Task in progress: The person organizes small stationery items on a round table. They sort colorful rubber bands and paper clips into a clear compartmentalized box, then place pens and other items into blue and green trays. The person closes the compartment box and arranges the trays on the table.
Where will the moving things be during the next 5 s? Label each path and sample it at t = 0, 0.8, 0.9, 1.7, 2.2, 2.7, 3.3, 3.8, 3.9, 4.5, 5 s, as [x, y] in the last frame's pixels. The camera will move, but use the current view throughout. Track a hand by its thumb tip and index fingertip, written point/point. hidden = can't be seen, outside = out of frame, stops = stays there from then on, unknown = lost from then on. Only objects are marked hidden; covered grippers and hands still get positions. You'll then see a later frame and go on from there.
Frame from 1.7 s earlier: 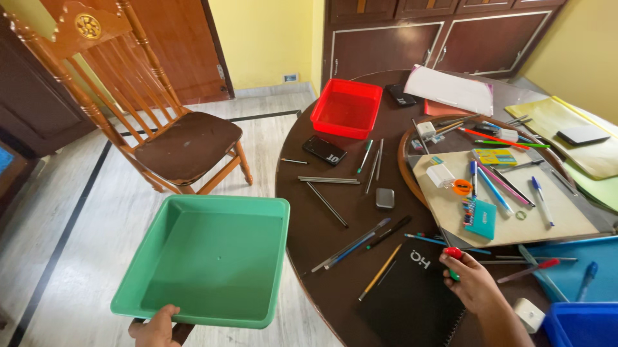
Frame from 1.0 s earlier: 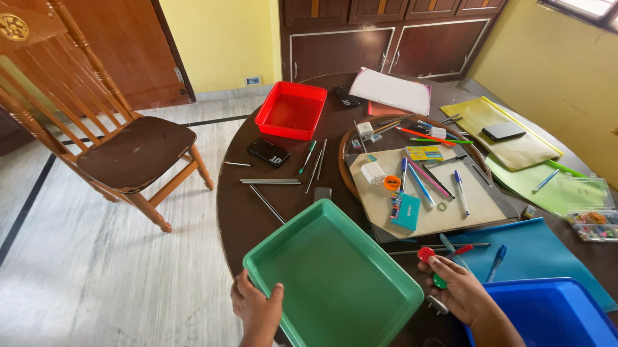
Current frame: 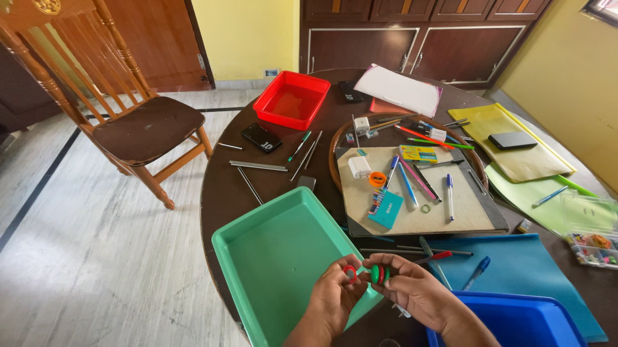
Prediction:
bunch of red and green round magnets: [370, 275] [382, 279] [384, 284] [355, 274] [418, 285] outside outside outside outside [616, 213] [614, 204]
clear plastic compartment box: [596, 248] [596, 248] [596, 248] [596, 248] [596, 248] [596, 248] [596, 248] [596, 248] [596, 248] [582, 238] [589, 236]
left hand: [348, 274]/[355, 260] [382, 290]/[379, 276] [385, 293]/[376, 275] [335, 253]/[361, 256] [394, 258]/[421, 270] outside outside [593, 262]/[590, 263] [586, 249]/[579, 249] [575, 238]/[559, 233] [591, 243]/[570, 237]
right hand: [388, 282]/[371, 259] [397, 251]/[370, 261] [396, 255]/[368, 264] [419, 262]/[391, 257] [422, 286]/[425, 270] outside outside outside outside outside/[607, 211] [616, 203]/[602, 200]

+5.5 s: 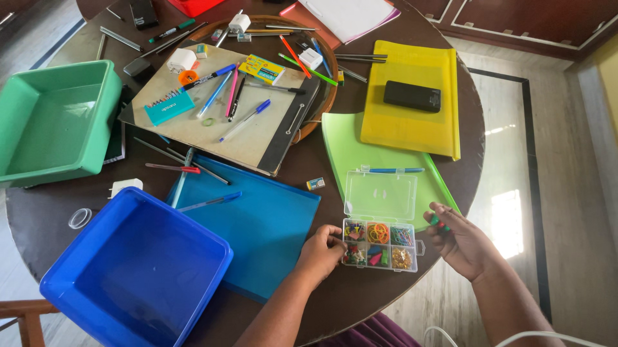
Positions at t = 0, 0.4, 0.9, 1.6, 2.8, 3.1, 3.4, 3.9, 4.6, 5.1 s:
bunch of red and green round magnets: [437, 223] [434, 222] [429, 226] [410, 221] [411, 221] [412, 221] [409, 222] [365, 228] [356, 226] [356, 226]
left hand: [345, 246]/[340, 233] [345, 246]/[339, 232] [345, 244]/[339, 233] [344, 244]/[339, 233] [361, 256]/[338, 225] [364, 260]/[337, 227] [359, 252]/[337, 225] [350, 242]/[342, 227] [344, 233]/[338, 225] [333, 221]/[338, 224]
right hand: [443, 207]/[433, 206] [442, 210]/[428, 206] [434, 214]/[422, 211] [422, 219]/[409, 205] [415, 215]/[406, 207] [421, 210]/[405, 208] [416, 212]/[402, 211] [362, 238]/[355, 220] [367, 221]/[364, 209] [430, 185]/[409, 196]

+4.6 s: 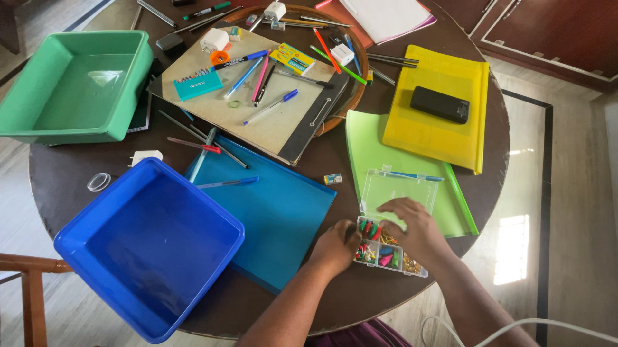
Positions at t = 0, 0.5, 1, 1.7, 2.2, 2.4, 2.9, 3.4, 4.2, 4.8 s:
bunch of red and green round magnets: [370, 229] [370, 229] [370, 229] [370, 229] [376, 218] [352, 226] [352, 238] [352, 249] stops
left hand: [358, 234]/[352, 225] [348, 220]/[351, 224] [368, 242]/[346, 225] [357, 242]/[349, 226] [348, 216]/[337, 211] [332, 202]/[353, 210] [369, 254]/[355, 233] stops
right hand: [383, 224]/[382, 212] [453, 195]/[428, 205] [402, 264]/[399, 235] [388, 225]/[388, 213] [368, 227]/[369, 210] [365, 225]/[362, 211] [370, 231]/[370, 222] [368, 233]/[366, 220] [373, 234]/[369, 217] [381, 243]/[370, 232]

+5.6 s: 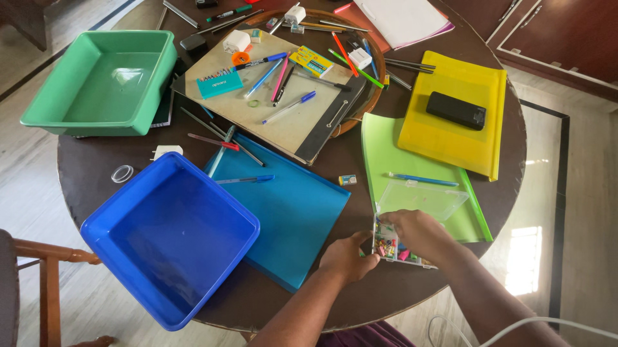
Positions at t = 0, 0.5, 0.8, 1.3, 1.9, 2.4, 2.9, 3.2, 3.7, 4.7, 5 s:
right hand: [399, 225]/[383, 218] [384, 234]/[378, 221] [379, 233]/[376, 222] [381, 237]/[378, 222] [386, 237]/[384, 231] [392, 236]/[386, 226] [395, 242]/[384, 236] [396, 224]/[382, 216] [387, 236]/[377, 227] [388, 244]/[384, 238] [410, 227]/[402, 220]

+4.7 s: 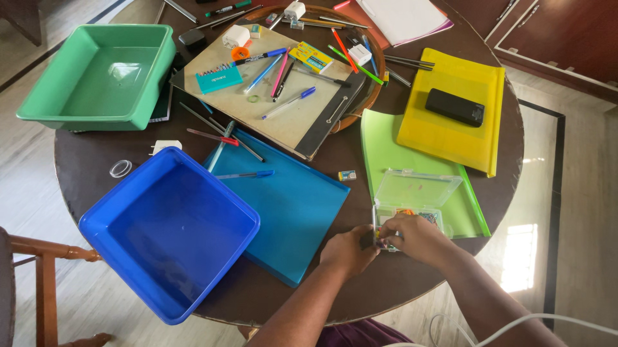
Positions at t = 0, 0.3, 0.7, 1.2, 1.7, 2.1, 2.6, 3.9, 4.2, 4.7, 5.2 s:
left hand: [378, 250]/[370, 226] [377, 251]/[368, 226] [378, 251]/[370, 226] [377, 250]/[369, 226] [366, 196]/[394, 202] [349, 190]/[377, 197] [368, 227]/[367, 218] [369, 215]/[366, 213] [376, 231]/[376, 202] [389, 226]/[394, 203] [389, 221]/[392, 201]
right hand: [388, 239]/[383, 233] [410, 222]/[402, 215] [403, 229]/[386, 221] [399, 226]/[393, 223] [391, 233]/[382, 209] [399, 213]/[393, 202] [389, 224]/[384, 206] [456, 207]/[450, 209] [462, 229]/[461, 228] [437, 254]/[436, 240] [450, 239]/[447, 231]

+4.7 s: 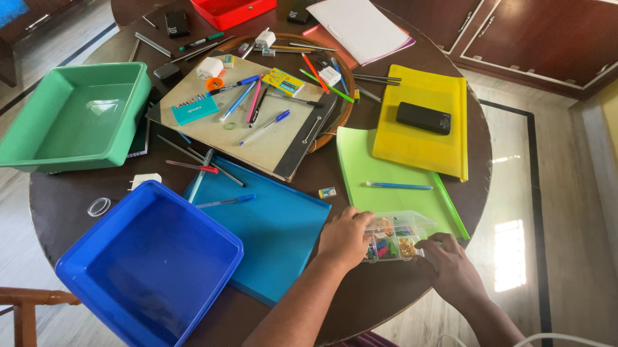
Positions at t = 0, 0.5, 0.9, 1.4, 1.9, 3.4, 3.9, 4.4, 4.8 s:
clear plastic compartment box: [392, 241] [390, 242] [389, 238] [389, 241] [386, 240] [383, 246] [382, 246] [374, 242] [369, 238]
left hand: [369, 237]/[372, 215] [369, 233]/[370, 212] [379, 273]/[374, 229] [373, 224]/[362, 208] [368, 263]/[348, 216] [359, 273]/[360, 215] [356, 274]/[359, 217] [355, 255]/[355, 227] [349, 248]/[348, 233]
right hand: [418, 260]/[416, 246] [429, 244]/[425, 236] [431, 233]/[430, 223] [423, 236]/[425, 228] [421, 246]/[420, 233] [397, 272]/[390, 217] [398, 276]/[390, 216] [393, 251]/[391, 229] [389, 250]/[395, 232]

